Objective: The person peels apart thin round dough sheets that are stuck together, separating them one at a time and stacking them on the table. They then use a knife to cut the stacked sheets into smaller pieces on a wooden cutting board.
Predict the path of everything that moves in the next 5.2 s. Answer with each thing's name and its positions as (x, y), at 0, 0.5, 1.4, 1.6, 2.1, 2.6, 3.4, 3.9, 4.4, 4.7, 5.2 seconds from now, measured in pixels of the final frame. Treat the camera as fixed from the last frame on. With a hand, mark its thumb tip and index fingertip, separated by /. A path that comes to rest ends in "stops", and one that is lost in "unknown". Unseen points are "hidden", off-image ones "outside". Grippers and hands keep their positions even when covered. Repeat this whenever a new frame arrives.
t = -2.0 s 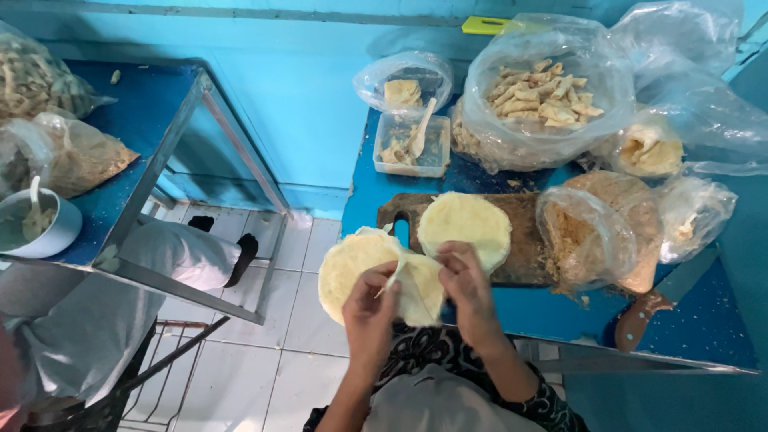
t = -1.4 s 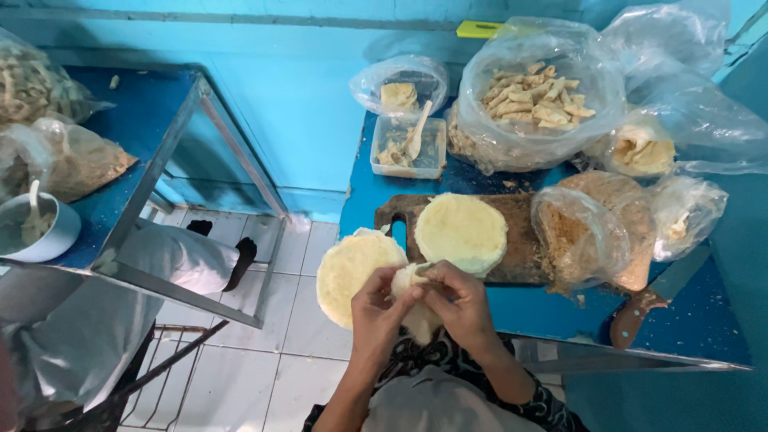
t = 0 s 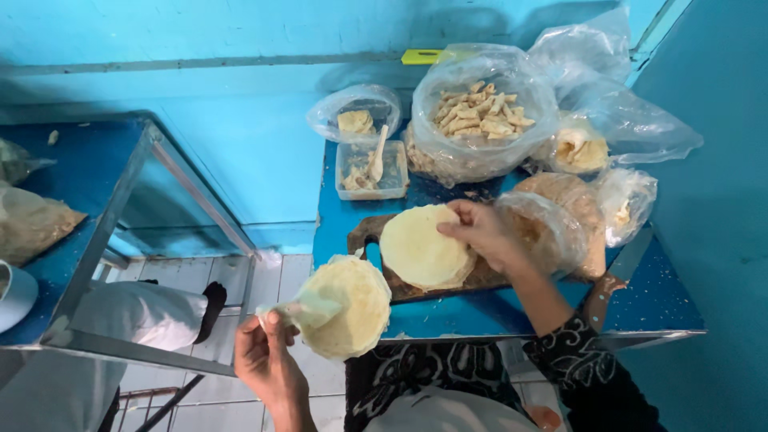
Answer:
knife with wooden handle: (617, 277) (617, 277) (617, 277) (617, 277) (617, 277) (617, 277) (617, 277) (617, 277) (664, 282) (556, 268) (441, 259)
thin round dough sheet: (426, 244) (429, 247) (423, 222) hidden hidden hidden hidden hidden hidden hidden hidden
thin round dough sheet: (306, 311) (322, 309) (437, 265) (435, 251) (431, 247) (435, 266) (430, 248) (431, 248) (431, 248) (431, 248) hidden
left hand: (273, 316)/(272, 316) (297, 316)/(288, 316) (407, 259)/(408, 257) (416, 233)/(414, 238) (408, 288)/(418, 271) (402, 243)/(408, 221) (393, 285)/(404, 269) (389, 293)/(405, 268) (397, 293)/(405, 271) (400, 295)/(409, 272) (399, 309)/(410, 276)
right hand: (440, 226)/(436, 214) (446, 235)/(455, 203) (458, 247)/(448, 224) (448, 225)/(443, 206) (464, 272)/(453, 261) (467, 244)/(462, 232) (462, 275)/(454, 269) (588, 288)/(615, 274) (675, 308)/(687, 295) (562, 328)/(584, 290) (462, 315)/(462, 275)

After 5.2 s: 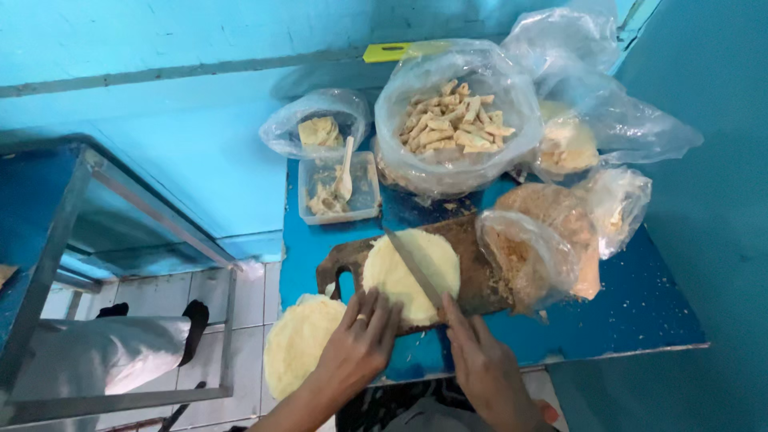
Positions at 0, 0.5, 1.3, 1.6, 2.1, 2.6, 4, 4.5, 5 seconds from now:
knife with wooden handle: (422, 281) (422, 281) (446, 281) (482, 283) (477, 284) (473, 286) (448, 283) (422, 284) (422, 291)
left hand: (382, 337)/(392, 300) (359, 261)/(357, 226) (367, 306)/(369, 297) (369, 301)/(370, 295) (367, 309)/(368, 303) (393, 333)/(395, 324) (398, 337)/(407, 317) (397, 343)/(407, 322) (384, 278)/(403, 242)
right hand: (449, 338)/(447, 296) (459, 351)/(453, 309) (483, 344)/(484, 303) (514, 356)/(522, 317) (512, 356)/(519, 318) (507, 356)/(514, 317) (481, 350)/(484, 306) (449, 350)/(448, 305) (452, 352)/(446, 314)

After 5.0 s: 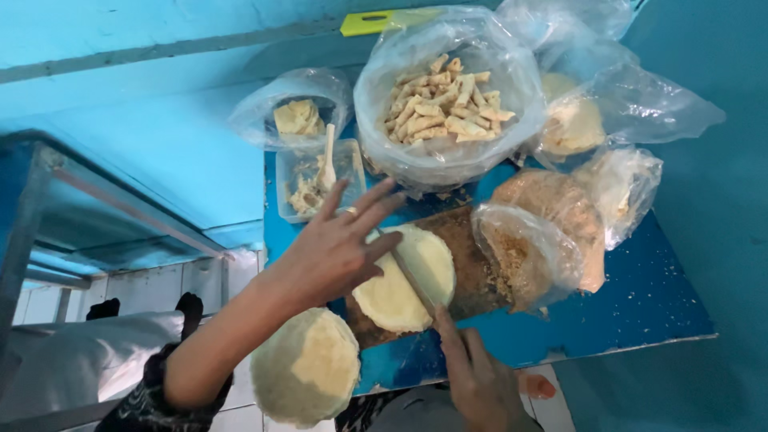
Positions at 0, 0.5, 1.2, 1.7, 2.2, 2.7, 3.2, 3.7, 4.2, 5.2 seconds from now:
knife with wooden handle: (416, 286) (419, 292) (416, 285) (428, 287) (421, 282) (417, 276) (423, 278) (440, 296) (452, 301) (430, 293)
left hand: (375, 276)/(393, 238) (374, 298)/(415, 256) (371, 283)/(402, 251) (371, 278)/(398, 248) (377, 280)/(410, 246) (379, 275)/(403, 243) (379, 279)/(407, 241) (381, 274)/(404, 236) (380, 281)/(418, 232) (373, 292)/(413, 237)
right hand: (449, 346)/(442, 309) (458, 357)/(440, 310) (459, 344)/(434, 293) (461, 337)/(434, 291) (466, 340)/(437, 292) (458, 321)/(433, 278) (467, 332)/(438, 286) (493, 350)/(456, 307) (514, 397)/(501, 343) (463, 340)/(445, 291)

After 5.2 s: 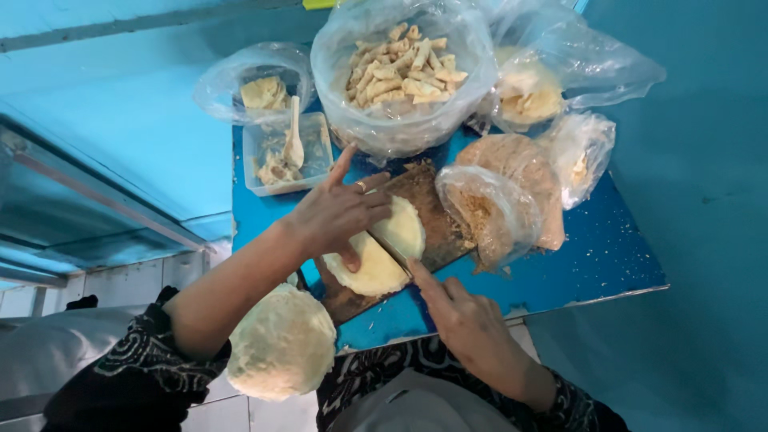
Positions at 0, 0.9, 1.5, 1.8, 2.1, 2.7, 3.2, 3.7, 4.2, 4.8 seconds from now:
knife with wooden handle: (400, 260) (416, 273) (531, 327) (640, 248) (590, 234) (584, 235) (585, 251) stops
stack of round dough sheets: (374, 246) (374, 246) (374, 246) (374, 246) (374, 246) (374, 246) (374, 246) (379, 233) (394, 227) (372, 242)
left hand: (347, 266)/(385, 211) (348, 256)/(383, 208) (351, 243)/(367, 208) (350, 245)/(375, 205) (351, 250)/(367, 229) (362, 230)/(340, 205) (353, 222)/(341, 183) (361, 230)/(343, 205) (363, 228)/(347, 189) (362, 220)/(354, 181)
right hand: (434, 306)/(415, 259) (482, 335)/(451, 282) (585, 370)/(583, 317) (639, 301)/(666, 278) (560, 264)/(588, 228) (555, 255)/(586, 222) (526, 242)/(527, 221) (394, 210)/(393, 181) (430, 195)/(435, 174) (500, 175)/(466, 147)

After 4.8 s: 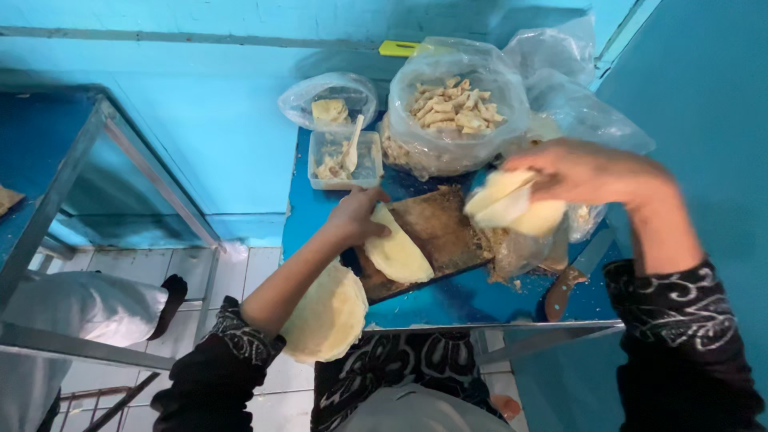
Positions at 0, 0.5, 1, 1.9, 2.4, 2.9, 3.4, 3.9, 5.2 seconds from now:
knife with wooden handle: (578, 271) (578, 271) (578, 271) (578, 271) (578, 271) (578, 271) (578, 271) (578, 271) (596, 276)
stack of round dough sheets: (397, 248) (417, 243) (410, 237) (399, 250) (403, 251) (402, 250) (404, 232) (402, 232) (408, 242)
left hand: (385, 233)/(385, 198) (404, 249)/(409, 204) (395, 246)/(393, 233) (416, 296)/(380, 269) (413, 294)/(378, 267) (416, 295)/(380, 267) (435, 288)/(359, 200) (391, 246)/(382, 218) (418, 259)/(414, 247)
right hand: (520, 202)/(493, 178) (423, 243)/(409, 211) (441, 220)/(431, 210) (392, 242)/(368, 216) (400, 245)/(387, 220) (396, 249)/(369, 223) (422, 236)/(413, 207) (418, 226)/(419, 208) (578, 307)/(592, 284)

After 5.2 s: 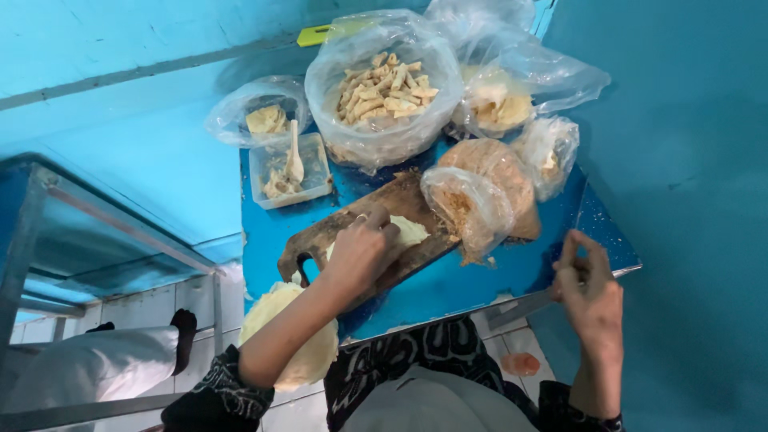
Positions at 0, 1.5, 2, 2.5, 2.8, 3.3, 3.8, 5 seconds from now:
knife with wooden handle: (572, 234) (364, 178) (354, 145) (370, 178) (373, 179) (406, 175) (410, 219) (394, 247)
left hand: (395, 251)/(389, 240) (344, 247)/(344, 237) (340, 236)/(342, 220) (353, 273)/(365, 250) (347, 273)/(354, 253) (357, 280)/(357, 254) (352, 279)/(355, 257) (346, 289)/(353, 270)
right hand: (566, 264)/(578, 236) (397, 248)/(396, 228) (404, 219)/(399, 206) (415, 237)/(408, 226) (416, 238)/(411, 226) (449, 231)/(431, 223) (457, 270)/(451, 229) (431, 305)/(430, 266)

